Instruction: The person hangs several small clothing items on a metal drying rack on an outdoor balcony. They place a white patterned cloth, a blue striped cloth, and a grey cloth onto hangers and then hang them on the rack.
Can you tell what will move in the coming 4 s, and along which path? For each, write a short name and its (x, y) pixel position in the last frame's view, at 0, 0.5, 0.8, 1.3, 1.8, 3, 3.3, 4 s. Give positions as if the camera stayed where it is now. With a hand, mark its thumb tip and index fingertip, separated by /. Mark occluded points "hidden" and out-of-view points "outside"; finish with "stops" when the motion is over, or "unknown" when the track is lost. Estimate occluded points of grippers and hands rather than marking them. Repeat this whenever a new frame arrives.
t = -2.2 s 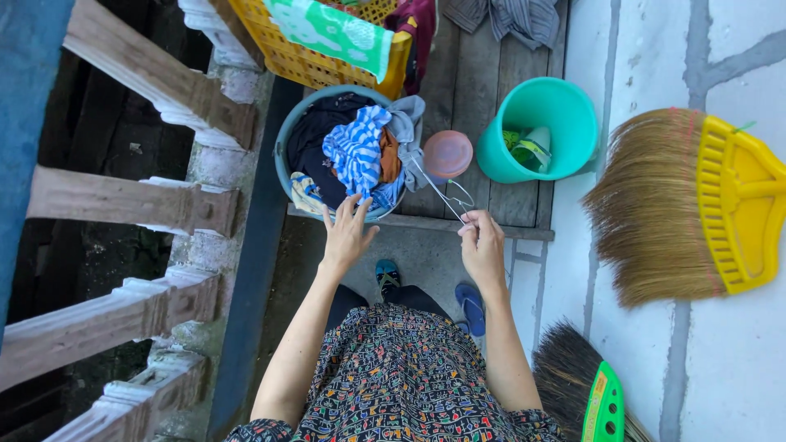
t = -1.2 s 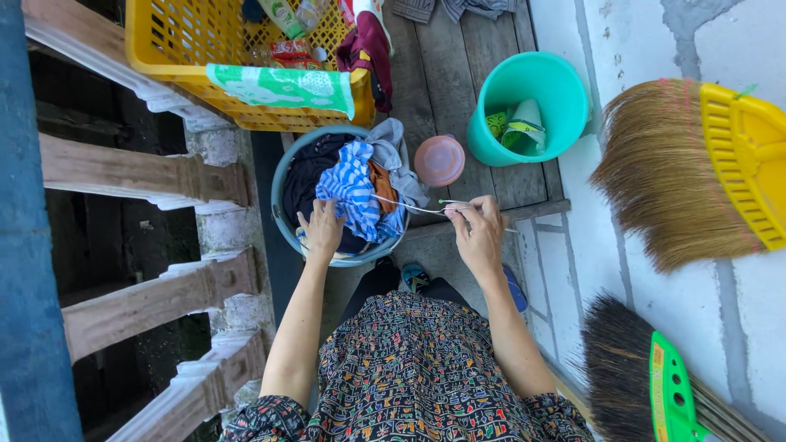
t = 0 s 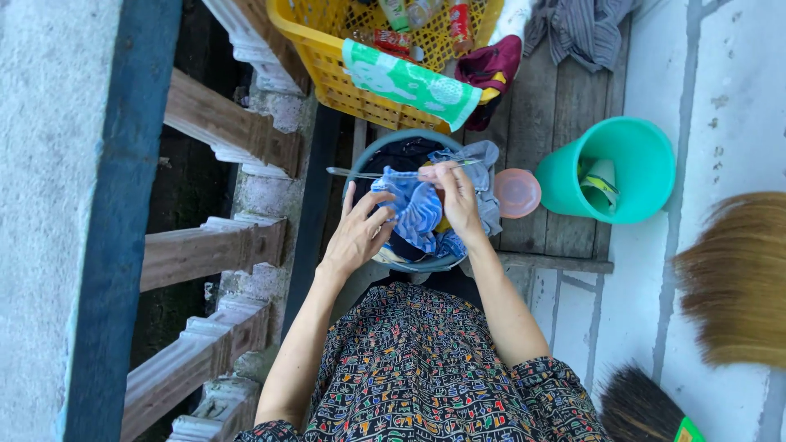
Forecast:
blue and white striped cloth: (409, 206) (413, 193) (408, 185) (418, 179) (420, 175) (435, 164) (434, 154) (398, 169)
white wire hanger: (405, 173) (434, 167) (445, 163) (442, 159) (431, 173) (423, 143) stops
left hand: (395, 222)/(390, 219) (386, 206)/(390, 199) (369, 189)/(375, 185) (357, 177)/(366, 174) (372, 169)/(378, 167) (376, 180)/(383, 174) (383, 181)/(386, 172) (348, 196)/(353, 186)
right hand: (443, 165)/(428, 175) (474, 158)/(461, 163) (486, 153)/(475, 165) (490, 149)/(484, 167) (449, 175)/(451, 187) (489, 135)/(489, 133) (456, 147)/(463, 145) (466, 129)/(465, 118)

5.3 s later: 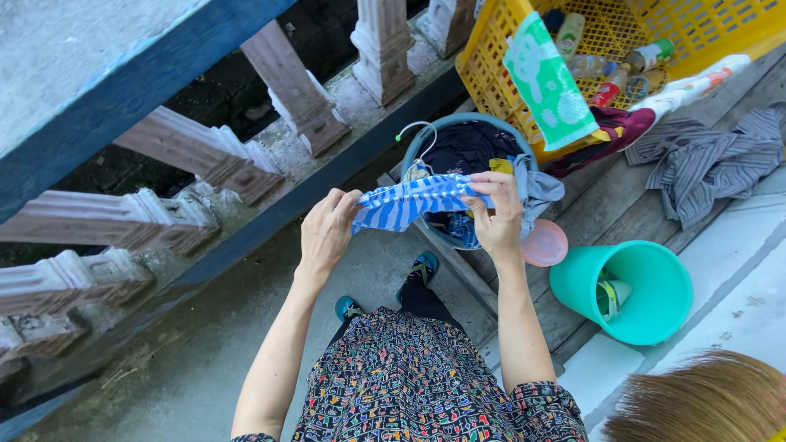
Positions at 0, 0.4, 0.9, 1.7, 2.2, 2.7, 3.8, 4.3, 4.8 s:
blue and white striped cloth: (411, 200) (359, 242) (266, 280) (239, 298) (179, 349) (164, 402) outside outside outside
white wire hanger: (416, 172) (366, 222) (300, 254) (231, 301) (173, 345) (154, 392) outside outside outside
left hand: (360, 202)/(360, 197) (317, 251)/(324, 240) (253, 313)/(233, 285) (237, 353)/(221, 342) (173, 400)/(177, 396) outside outside outside outside
right hand: (460, 195)/(468, 186) (396, 236)/(396, 212) (325, 270)/(319, 280) (198, 349)/(211, 334) (191, 346)/(209, 333) (180, 361)/(191, 349) outside outside outside

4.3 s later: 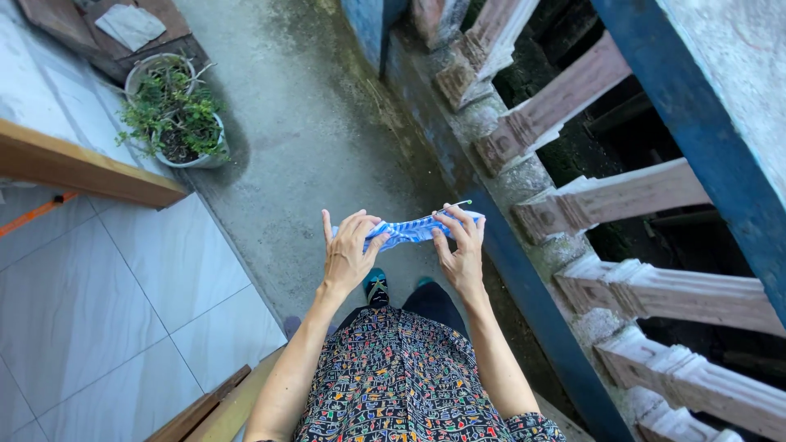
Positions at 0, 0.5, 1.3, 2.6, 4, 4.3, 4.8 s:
blue and white striped cloth: (408, 231) (373, 196) (379, 92) outside outside outside (392, 14)
white wire hanger: (421, 221) (380, 185) (386, 78) outside outside outside outside
metal double-hook hanging pole: hidden hidden outside outside outside (465, 36) (456, 64)
left hand: (389, 234)/(377, 234) (347, 208)/(337, 215) (354, 101)/(343, 115) outside outside outside/(350, 10) (367, 13)/(358, 35)
right hand: (432, 230)/(431, 218) (401, 182)/(412, 189) (416, 80)/(418, 66) outside (468, 14)/(458, 32) (468, 56)/(462, 79) (473, 89)/(471, 112)

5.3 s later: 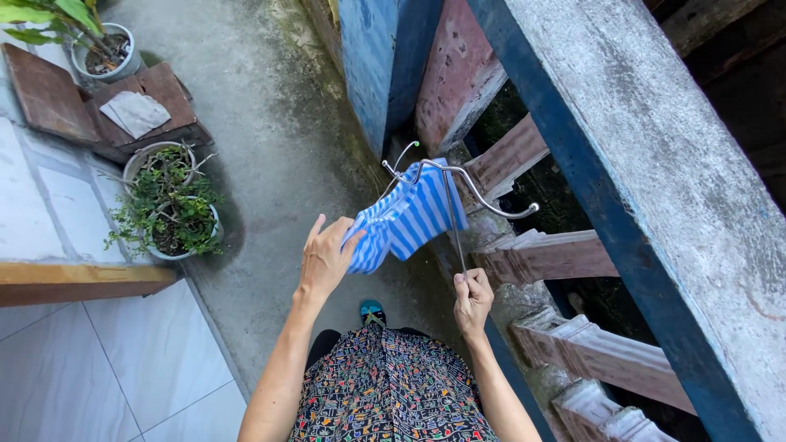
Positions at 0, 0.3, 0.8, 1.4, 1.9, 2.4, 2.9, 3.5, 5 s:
blue and white striped cloth: (403, 219) (379, 216) (380, 275) (507, 340) (673, 412) outside hidden hidden hidden
white wire hanger: (393, 188) (386, 204) (378, 258) (540, 318) (782, 333) outside hidden hidden hidden
metal double-hook hanging pole: (454, 223) (454, 237) (463, 292) (618, 385) outside outside hidden hidden hidden
left hand: (363, 233)/(353, 230) (350, 260)/(346, 240) (326, 326)/(333, 298) (402, 400)/(421, 397) outside outside outside unknown
right hand: (458, 273)/(459, 298) (455, 294)/(453, 317) (450, 356)/(445, 373) outside outside outside outside unknown

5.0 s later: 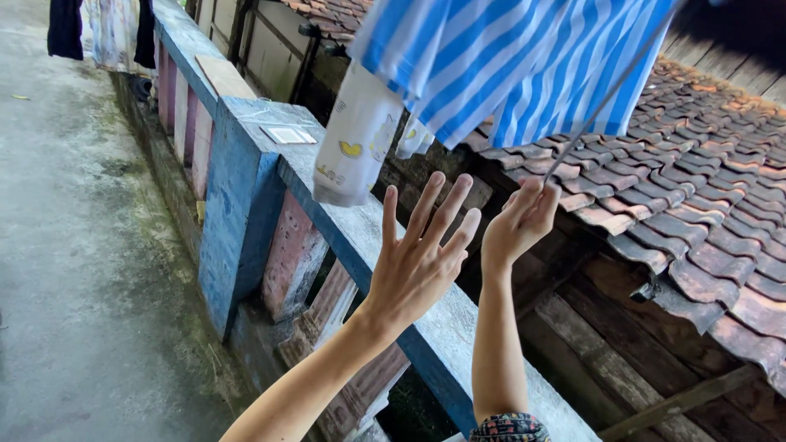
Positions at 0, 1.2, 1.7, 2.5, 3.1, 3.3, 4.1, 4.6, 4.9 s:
metal double-hook hanging pole: (608, 98) (378, 317) (434, 384) (429, 405) (461, 405) stops
left hand: (464, 252)/(475, 210) (285, 408)/(295, 380) outside/(320, 427) outside outside outside (70, 439)/(92, 417) (33, 368)/(47, 348) (44, 328)/(53, 313)
right hand: (539, 183)/(521, 187) (373, 394)/(375, 386) (427, 441)/(433, 438) outside outside/(313, 436) outside/(270, 435) (123, 415)/(131, 399) (54, 354)/(60, 338) (48, 324)/(56, 299)

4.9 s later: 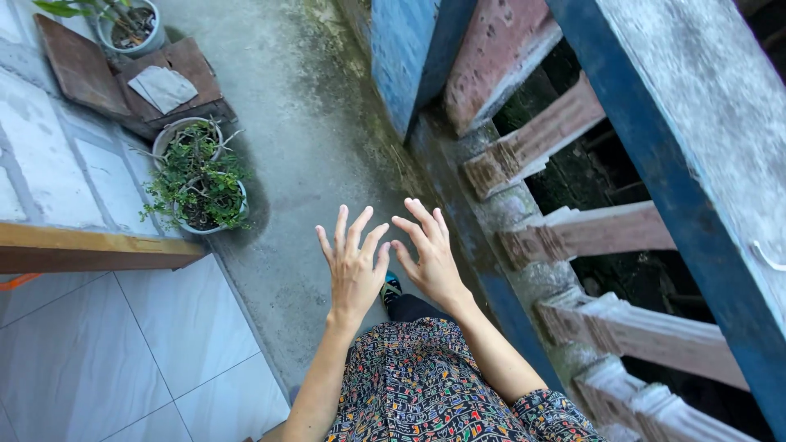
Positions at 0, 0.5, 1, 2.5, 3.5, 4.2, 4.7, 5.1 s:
left hand: (385, 243)/(387, 229) (382, 210)/(381, 195) (371, 198)/(374, 183) (289, 108)/(291, 93) outside outside outside outside
right hand: (393, 243)/(391, 220) (391, 201)/(391, 176) (384, 185)/(389, 163) (302, 96)/(304, 73) outside outside outside outside

